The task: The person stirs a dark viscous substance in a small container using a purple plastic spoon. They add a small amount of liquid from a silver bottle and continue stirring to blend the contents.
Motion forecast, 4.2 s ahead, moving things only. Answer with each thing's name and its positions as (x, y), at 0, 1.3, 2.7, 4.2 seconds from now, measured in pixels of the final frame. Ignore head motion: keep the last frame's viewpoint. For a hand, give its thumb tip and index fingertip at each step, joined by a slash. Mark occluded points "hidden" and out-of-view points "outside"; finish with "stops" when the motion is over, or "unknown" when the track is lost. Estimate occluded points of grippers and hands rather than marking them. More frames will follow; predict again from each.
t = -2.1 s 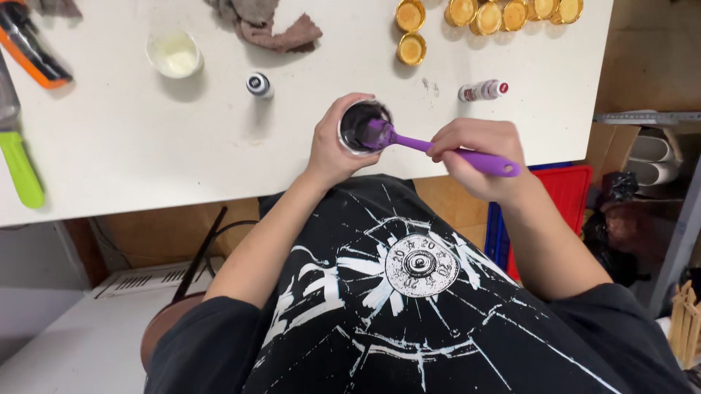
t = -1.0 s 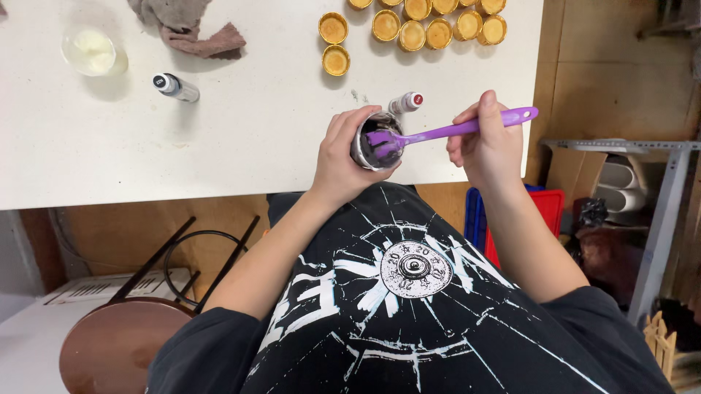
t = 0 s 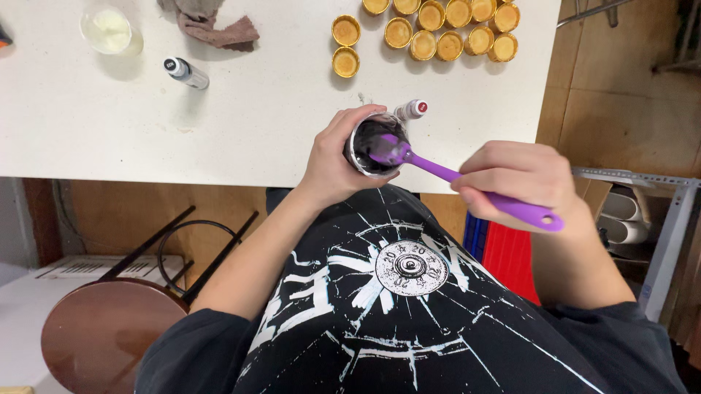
small cup of black mixture: (378, 144) (378, 144) (368, 131) (357, 147)
purple spatula: (458, 180) (457, 174) (449, 170) (469, 139)
left hand: (394, 175)/(383, 108) (399, 166)/(376, 109) (393, 158)/(363, 99) (382, 159)/(346, 114)
right hand: (453, 184)/(454, 181) (469, 172)/(464, 173) (459, 179)/(457, 171) (514, 109)/(489, 129)

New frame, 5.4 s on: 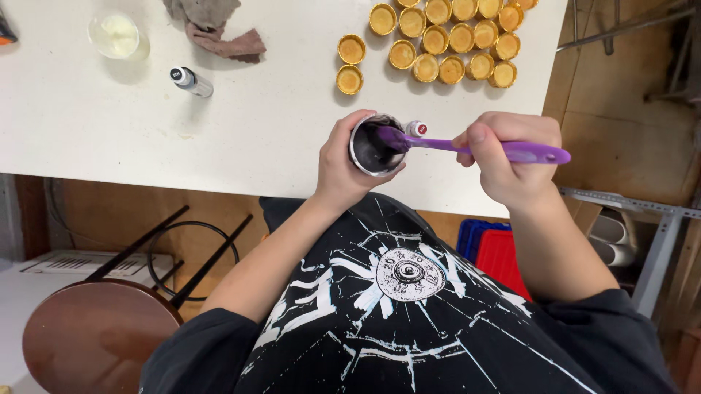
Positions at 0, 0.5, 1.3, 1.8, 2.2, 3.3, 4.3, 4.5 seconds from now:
small cup of black mixture: (378, 144) (379, 140) (390, 150) (391, 138) (386, 142) (377, 134) (375, 138) (382, 143)
purple spatula: (469, 147) (453, 140) (476, 98) (482, 134) (464, 145) (466, 120) (472, 157) (459, 157)
left hand: (403, 164)/(373, 114) (403, 157)/(373, 108) (410, 181)/(392, 122) (410, 172)/(394, 106) (407, 172)/(386, 111) (398, 147)/(371, 107) (402, 159)/(369, 109) (404, 169)/(379, 111)
right hand: (474, 121)/(459, 142) (462, 113)/(447, 139) (483, 54)/(471, 91) (469, 114)/(468, 131) (454, 135)/(456, 150) (484, 88)/(465, 111) (477, 132)/(464, 155) (449, 185)/(456, 163)

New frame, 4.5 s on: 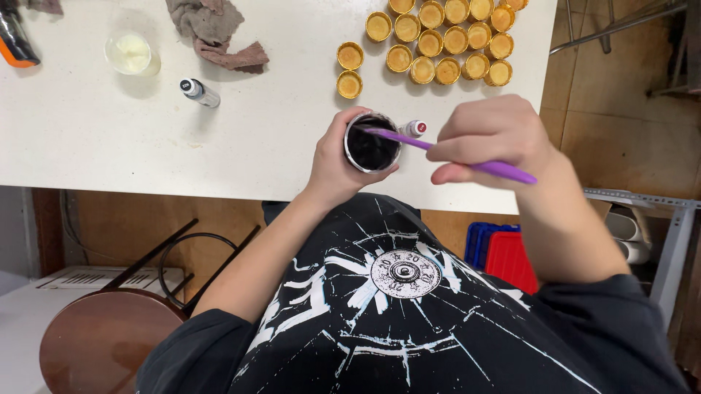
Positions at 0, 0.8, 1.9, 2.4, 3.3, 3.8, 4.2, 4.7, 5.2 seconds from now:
small cup of black mixture: (372, 143) (356, 134) (352, 127) (358, 146) (365, 147) (366, 145) (366, 142) (359, 141) (359, 144)
purple spatula: (441, 150) (445, 123) (443, 210) (454, 136) (450, 153) (441, 143) (432, 140) (422, 132) (415, 145)
left hand: (396, 168)/(368, 113) (386, 150)/(347, 103) (381, 150)/(347, 100) (386, 156)/(349, 116) (388, 159)/(359, 119) (392, 159)/(358, 115) (389, 158)/(355, 112) (383, 156)/(351, 113) (382, 157)/(348, 112)
right hand: (434, 177)/(440, 156) (468, 89)/(444, 117) (439, 251)/(453, 224) (501, 102)/(477, 128) (455, 162)/(456, 159) (444, 120)/(437, 146) (425, 114)/(419, 142) (425, 106)/(413, 130) (409, 117)/(405, 147)

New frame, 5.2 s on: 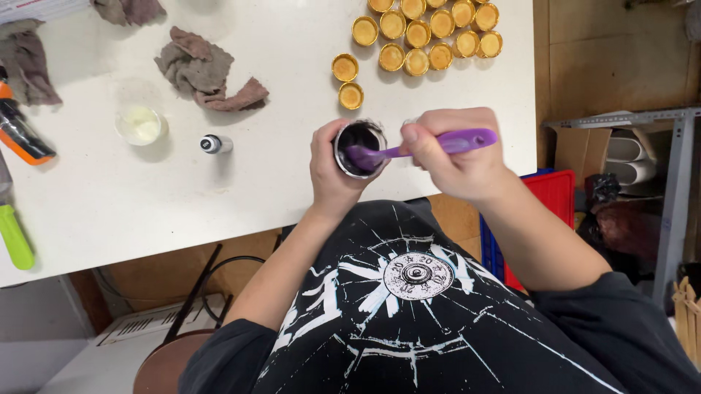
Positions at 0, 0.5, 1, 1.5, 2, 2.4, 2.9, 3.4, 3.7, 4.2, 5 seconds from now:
small cup of black mixture: (360, 149) (360, 146) (363, 144) (359, 148) (352, 145) (362, 153) (363, 157) (356, 156) (359, 160) (371, 170) (379, 164)
purple spatula: (416, 149) (413, 149) (421, 142) (423, 149) (436, 125) (445, 138) (472, 139) (493, 167) (468, 188) (472, 178) (459, 157)
left hand: (385, 156)/(343, 121) (386, 156)/(345, 120) (389, 156)/(348, 117) (382, 167)/(353, 119) (378, 153)/(343, 117) (391, 161)/(351, 121) (399, 167)/(352, 121) (395, 176)/(346, 121) (396, 175)/(347, 124) (401, 181)/(362, 135) (406, 182)/(373, 128)
right hand: (405, 123)/(406, 151) (397, 129)/(420, 158) (406, 120)/(409, 147) (416, 172)/(421, 160) (461, 89)/(445, 120) (496, 107)/(467, 133) (550, 98)/(509, 137) (587, 170)/(532, 169) (559, 248)/(518, 204) (492, 188)/(473, 178) (528, 124)/(493, 153)

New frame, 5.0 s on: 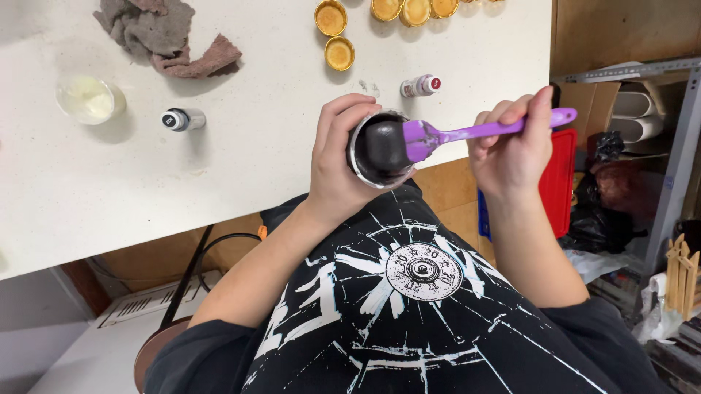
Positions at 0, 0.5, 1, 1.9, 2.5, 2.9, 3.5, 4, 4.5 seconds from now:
small cup of black mixture: (382, 149) (392, 137) (392, 145) (386, 133) (387, 136) (385, 134) (381, 129) (379, 131) (386, 132)
purple spatula: (471, 132) (519, 158) (476, 127) (500, 160) (499, 132) (478, 153) (481, 157) (478, 116) (452, 122)
left hand: (413, 168)/(375, 107) (425, 154)/(383, 94) (421, 169)/(393, 105) (418, 158)/(383, 90) (418, 158)/(383, 98) (413, 158)/(384, 95) (410, 151)/(378, 94) (410, 147)/(375, 96) (415, 155)/(384, 95)
right hand: (554, 94)/(511, 129) (600, 150)/(559, 155) (535, 88)/(495, 127) (538, 155)/(511, 156) (510, 94)/(485, 134) (489, 115)/(472, 158) (487, 134)/(477, 164) (531, 73)/(496, 110) (514, 81)/(483, 110)

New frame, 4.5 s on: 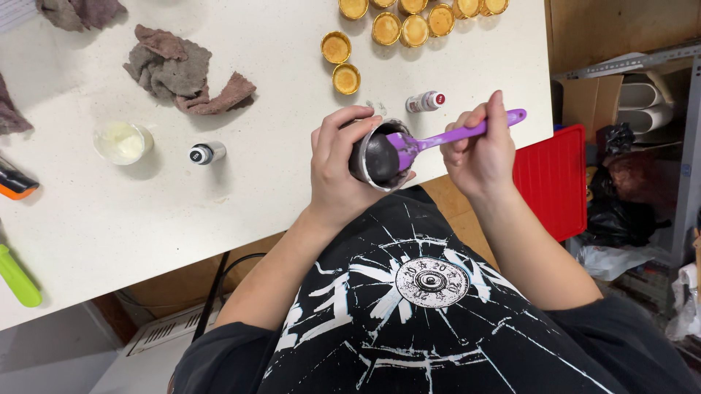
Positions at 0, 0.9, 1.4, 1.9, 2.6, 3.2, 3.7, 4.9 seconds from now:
small cup of black mixture: (382, 154) (390, 170) (386, 168) (388, 165) (384, 161) (378, 158) (376, 152) (368, 172)
purple spatula: (447, 137) (495, 147) (515, 172) (520, 194) (503, 157) (496, 156) (450, 206) (486, 148)
left hand: (412, 173)/(378, 122) (433, 190)/(381, 127) (425, 185)/(375, 127) (424, 184)/(379, 124) (418, 177)/(376, 125) (414, 179)/(369, 121) (410, 171)/(364, 116) (403, 174)/(351, 143)
right hand: (504, 95)/(476, 124) (593, 97)/(538, 140) (662, 178)/(580, 173) (676, 266)/(595, 220) (552, 130)/(513, 161) (588, 138)/(536, 163) (453, 268)/(450, 215) (533, 123)/(505, 143)

